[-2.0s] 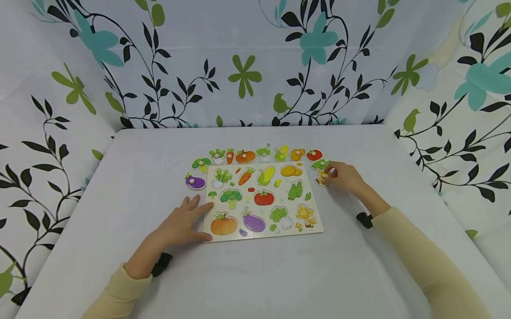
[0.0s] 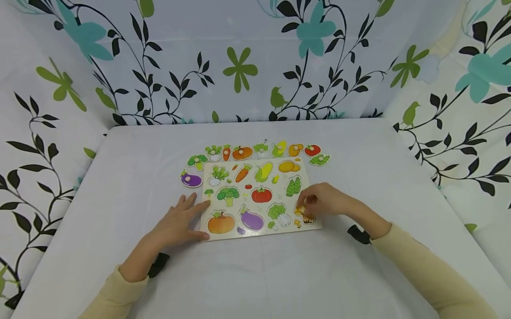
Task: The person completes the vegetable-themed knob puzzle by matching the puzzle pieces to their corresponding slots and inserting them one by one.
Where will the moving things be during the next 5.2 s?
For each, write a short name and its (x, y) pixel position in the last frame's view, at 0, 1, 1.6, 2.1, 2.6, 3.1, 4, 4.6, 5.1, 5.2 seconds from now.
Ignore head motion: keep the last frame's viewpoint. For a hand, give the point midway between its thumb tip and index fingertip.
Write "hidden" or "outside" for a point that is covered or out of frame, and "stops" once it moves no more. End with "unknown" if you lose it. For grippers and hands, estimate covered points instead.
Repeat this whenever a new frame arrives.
green pea pod puzzle piece: (319, 160) (317, 161) (308, 169) (293, 187) stops
red tomato puzzle piece: (312, 151) (312, 151) (312, 151) (312, 151) (312, 151) (312, 151) (311, 151) (304, 153) (265, 192) (262, 194)
right hand: (298, 206) (315, 161) (305, 169) (290, 186) (287, 187) (288, 188) (306, 151) (299, 153) (261, 189) (258, 192)

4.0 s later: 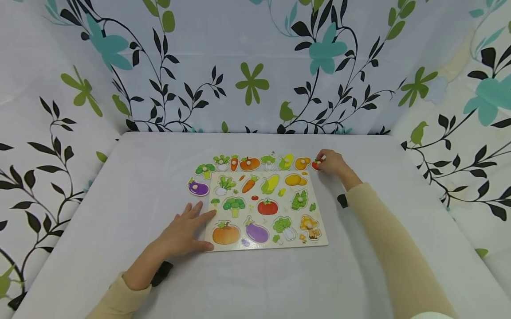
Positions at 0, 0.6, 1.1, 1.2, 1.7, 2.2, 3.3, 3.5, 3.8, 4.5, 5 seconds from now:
red tomato puzzle piece: (319, 164) (312, 166) (272, 203) (270, 205) stops
potato puzzle piece: (303, 163) (303, 163) (303, 163) (303, 163) (303, 163) (303, 163) (301, 164) (301, 163) (298, 163) (295, 179) (295, 180)
right hand: (313, 164) (306, 166) (268, 200) (265, 203) (261, 207) (261, 207) (297, 163) (297, 161) (296, 162) (290, 179) (291, 181)

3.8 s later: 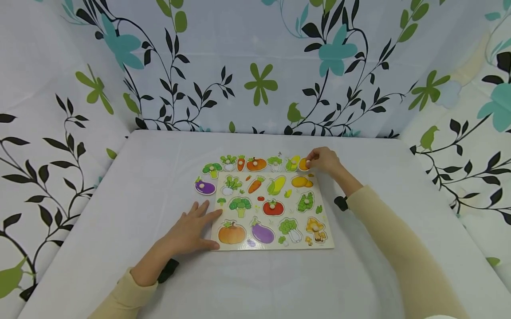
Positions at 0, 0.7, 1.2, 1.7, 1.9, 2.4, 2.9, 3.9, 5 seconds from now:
potato puzzle piece: (305, 165) (302, 180) stops
corn puzzle piece: (293, 164) (293, 164) (293, 164) (293, 164) (293, 164) (291, 165) (286, 169) (275, 185) (275, 185)
right hand: (303, 164) (297, 180) (297, 182) (294, 166) (289, 162) (289, 163) (284, 167) (271, 185) (273, 161)

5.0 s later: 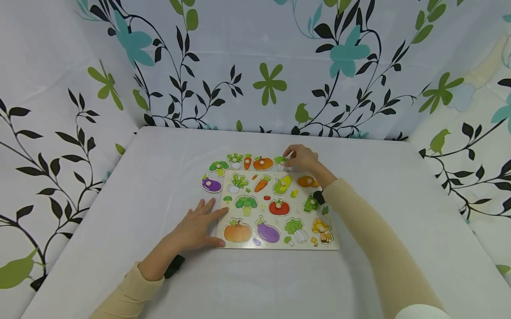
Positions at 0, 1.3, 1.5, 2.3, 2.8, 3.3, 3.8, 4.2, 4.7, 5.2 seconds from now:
bok choy puzzle piece: (282, 163) (286, 173) (288, 183) (297, 228) stops
orange pumpkin puzzle piece: (263, 164) (263, 164) (263, 164) (263, 164) (263, 164) (263, 164) (263, 164) (262, 163) (260, 165) (243, 219)
right hand: (280, 161) (282, 173) (284, 183) (293, 228) (292, 233) (274, 177) (261, 162) (257, 164) (256, 165) (239, 217)

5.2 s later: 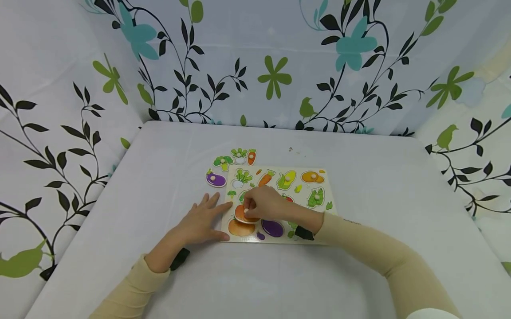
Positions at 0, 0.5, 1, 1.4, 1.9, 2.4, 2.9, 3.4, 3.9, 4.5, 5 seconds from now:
orange pumpkin puzzle piece: (247, 214) (241, 227) stops
purple eggplant puzzle piece: (216, 179) (216, 179) (216, 179) (216, 179) (216, 179) (217, 180) (217, 180) (245, 188) (269, 225) stops
right hand: (243, 211) (236, 225) (234, 228) (265, 213) (326, 193) (327, 199) unknown

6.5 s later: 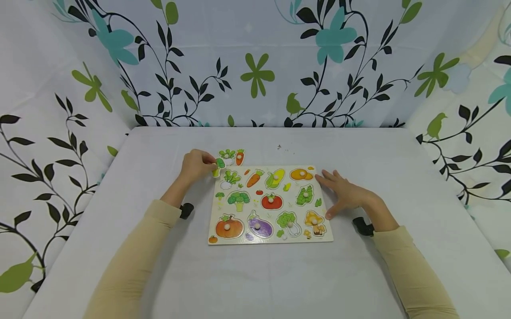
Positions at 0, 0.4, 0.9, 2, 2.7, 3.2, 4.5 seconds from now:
broccoli puzzle piece: (216, 167) (230, 183) (238, 198) stops
white radish puzzle piece: (227, 157) (227, 157) (227, 157) (227, 157) (229, 157) (226, 157) (230, 179)
left hand: (212, 164) (226, 182) (236, 197) (223, 157) (225, 155) (222, 155) (225, 180)

